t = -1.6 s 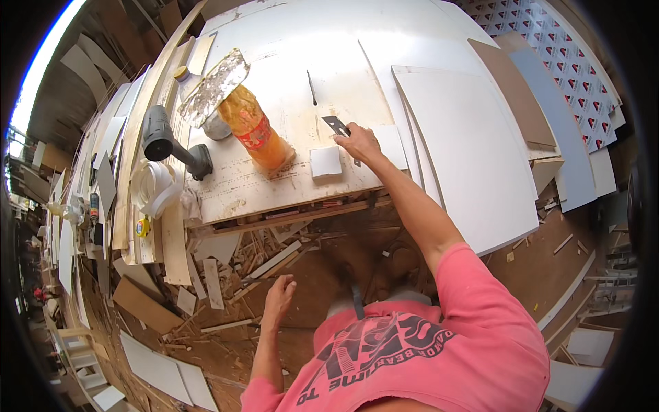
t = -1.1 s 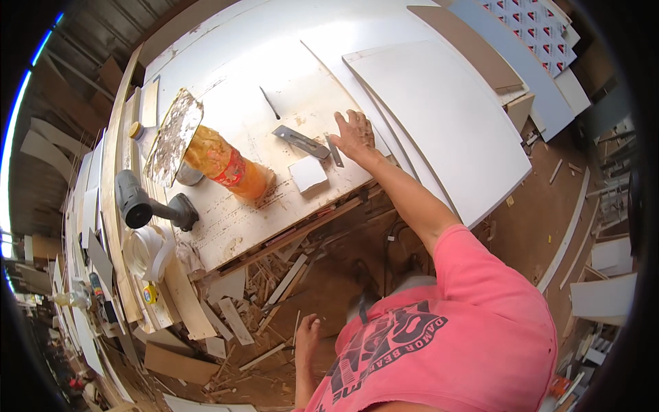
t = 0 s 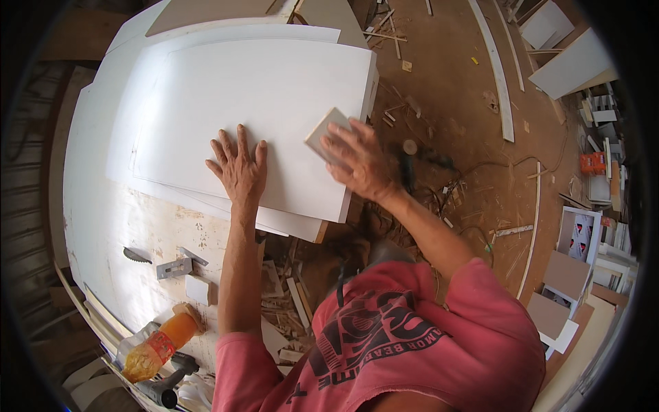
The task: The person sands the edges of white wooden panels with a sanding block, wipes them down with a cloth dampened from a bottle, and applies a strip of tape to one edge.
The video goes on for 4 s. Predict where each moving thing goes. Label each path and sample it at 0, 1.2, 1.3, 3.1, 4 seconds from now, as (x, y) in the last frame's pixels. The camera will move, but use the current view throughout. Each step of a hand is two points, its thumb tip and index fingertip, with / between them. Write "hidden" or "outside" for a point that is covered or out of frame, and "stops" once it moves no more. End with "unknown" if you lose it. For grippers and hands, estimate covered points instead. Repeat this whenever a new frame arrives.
white sanding block with maroon sandpaper: (333, 137) (381, 67) (381, 68) (369, 70) (376, 69)
right hand: (330, 167)/(325, 141) (380, 54)/(376, 47) (382, 56)/(377, 48) (368, 59)/(359, 59) (376, 63)/(370, 56)

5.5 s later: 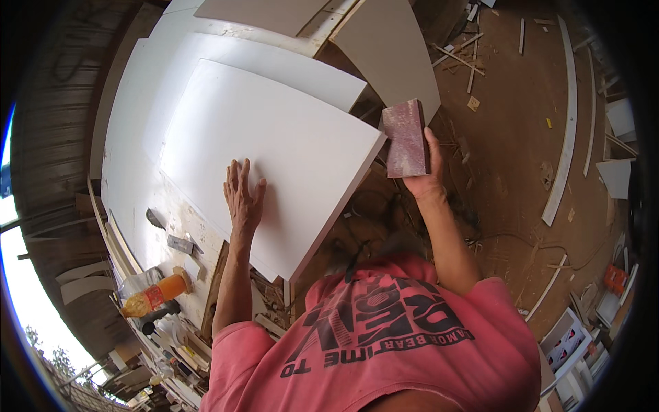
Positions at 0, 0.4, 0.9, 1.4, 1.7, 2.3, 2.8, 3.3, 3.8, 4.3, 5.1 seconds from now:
white sanding block with maroon sandpaper: (405, 139) (410, 196) (412, 250) (409, 242) (388, 274) (223, 392) (367, 340) (244, 380) (303, 284) (306, 284) (341, 250)
white wooden panel: (263, 160) (263, 160) (252, 163) (198, 221) (189, 178) (217, 161) (225, 144) (230, 139) (226, 137) (220, 146) (229, 150)
left hand: (263, 182)/(246, 160) (307, 280)/(302, 255) (289, 266)/(289, 250) (188, 352)/(160, 345) (234, 341)/(199, 301) (96, 266)/(128, 238) (78, 240)/(121, 199) (160, 289)/(163, 218) (125, 307)/(141, 214) (110, 317)/(136, 220) (88, 302)/(120, 198)
right hand: (429, 130)/(411, 123) (435, 195)/(417, 175) (434, 254)/(424, 233) (433, 246)/(421, 224) (412, 290)/(403, 256) (262, 400)/(215, 396) (362, 362)/(392, 298) (242, 404)/(263, 385) (298, 297)/(323, 257) (298, 296)/(317, 262) (342, 249)/(355, 234)

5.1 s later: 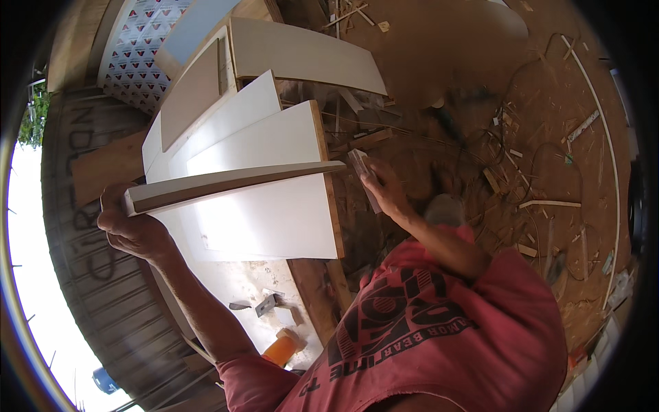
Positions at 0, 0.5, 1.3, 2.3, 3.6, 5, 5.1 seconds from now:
white sanding block with maroon sandpaper: (366, 180) (326, 175) (333, 179) (212, 170) (348, 177) (285, 111) (285, 100)
white wooden panel: (227, 183) (222, 197) (225, 204) (181, 200) (201, 180) (251, 216) (247, 201)
left hand: (98, 219)/(132, 188) (99, 215)/(125, 215) (106, 209)/(127, 219) (110, 216)/(142, 198) (108, 199)/(133, 175) (269, 272)/(273, 266) (276, 260)/(278, 252)
right hand: (363, 177)/(363, 159) (326, 186)/(324, 159) (335, 179)/(335, 157) (220, 208)/(180, 161) (344, 184)/(342, 161) (267, 116)/(263, 93) (267, 112)/(262, 93)

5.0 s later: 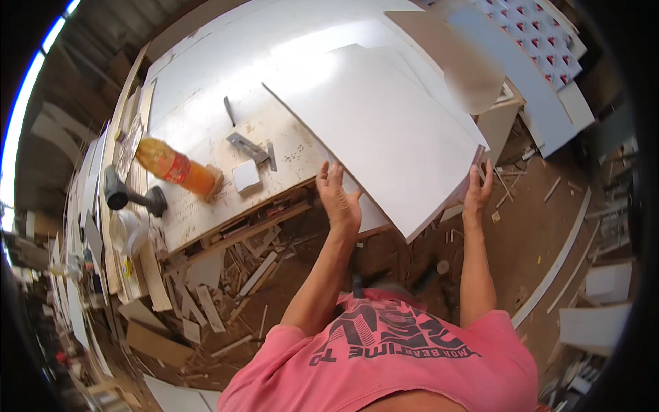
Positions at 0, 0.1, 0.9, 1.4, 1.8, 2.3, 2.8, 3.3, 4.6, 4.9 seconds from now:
white sanding block with maroon sandpaper: (472, 173) (480, 174) (255, 221) (199, 208) stops
white wooden panel: (381, 134) (392, 128) (371, 124) (371, 124) (371, 124) (395, 139) (393, 141) (384, 140) stops
crumpled off-white cloth: (158, 238) (158, 238) (158, 238) (174, 231) (250, 229) (483, 169) (479, 152) (484, 190) (341, 243) (337, 256)
clear plastic bottle with yellow cap: hidden hidden (154, 141) (154, 141) (154, 141) (154, 141) (154, 141) hidden (153, 134) (150, 127)
left hand: (341, 166)/(332, 161) (343, 166)/(341, 162) (180, 229)/(170, 226) (175, 247)/(176, 235) (248, 245)/(259, 228) (381, 177)/(378, 154) (350, 167)/(334, 146) (351, 170)/(338, 147) (150, 129)/(129, 129) (135, 125)/(138, 119)
right hand: (480, 168)/(491, 160) (484, 169)/(491, 159) (242, 236)/(240, 219) (188, 244)/(187, 215) (260, 230)/(261, 217) (466, 182)/(467, 172) (476, 156)/(476, 150) (486, 190)/(487, 182) (359, 236)/(367, 226) (358, 249)/(363, 240)

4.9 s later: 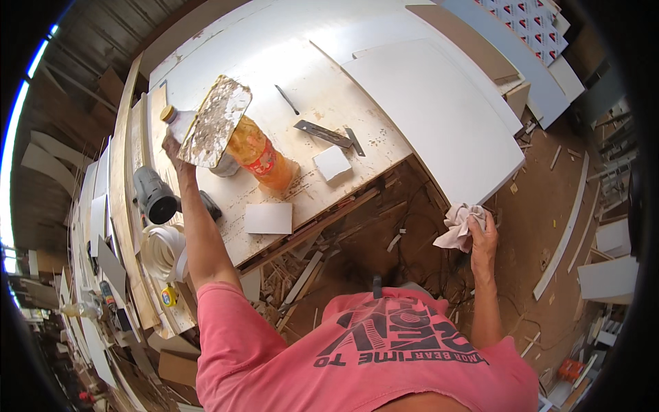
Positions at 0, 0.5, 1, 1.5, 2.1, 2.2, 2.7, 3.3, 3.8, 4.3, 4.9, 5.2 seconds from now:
crumpled off-white cloth: (459, 227) (452, 232) (439, 231) (451, 209) (469, 219) (464, 223) (431, 236) (388, 249) (365, 243) (338, 250) (340, 254) (342, 252)
clear plastic bottle with yellow cap: (192, 134) (192, 140) (216, 219) (413, 266) (439, 269) (436, 272) (414, 290) (330, 293) (290, 298) (279, 296) (278, 301) (275, 307)
left hand: (177, 131)/(176, 126) (191, 145)/(178, 137) (197, 230)/(165, 239) (396, 256)/(370, 217) (449, 247)/(442, 220) (441, 251)/(439, 224) (420, 268)/(413, 241) (352, 272)/(351, 246) (317, 281)/(323, 254) (304, 281)/(310, 255) stops
right hand: (472, 217)/(471, 210) (466, 222)/(465, 216) (443, 223)/(438, 215) (464, 202)/(449, 195) (477, 219)/(467, 208) (471, 221)/(461, 212) (438, 236)/(430, 225) (399, 244)/(392, 232) (376, 241)/(369, 227) (350, 250)/(341, 239) stops

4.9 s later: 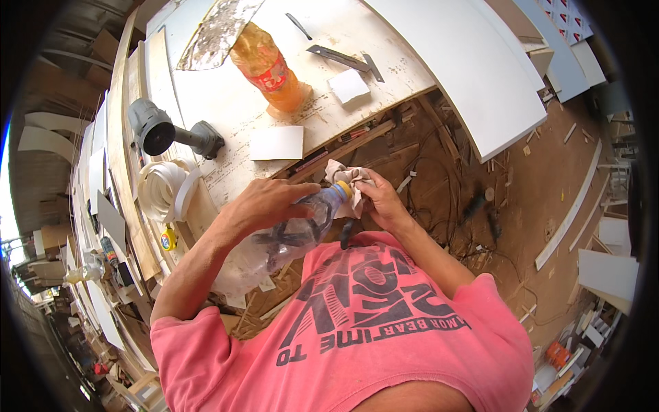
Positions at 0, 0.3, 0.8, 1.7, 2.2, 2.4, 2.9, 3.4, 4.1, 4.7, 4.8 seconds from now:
crumpled off-white cloth: (349, 183) (354, 180) (385, 189) (505, 163) (481, 144) (537, 125) (532, 126) (537, 121) (482, 146) (482, 155) (498, 148)
clear plastic bottle with yellow cap: (281, 236) (275, 245) (210, 166) (204, 93) (282, 52) (282, 52) hidden hidden hidden hidden hidden
left hand: (313, 215)/(316, 190) (313, 217)/(316, 187) (213, 158)/(182, 141) (198, 97)/(166, 100) (288, 133)/(264, 117) (459, 82)/(458, 62) unknown
right hand: (357, 183)/(350, 172) (362, 182)/(353, 169) (399, 185)/(393, 169) (505, 162)/(513, 153) (481, 153)/(480, 146) (536, 126)/(538, 122) (528, 126)/(533, 122) (536, 120)/(540, 115) (479, 154)/(480, 151) (472, 158)/(477, 154) (487, 150)/(493, 146)

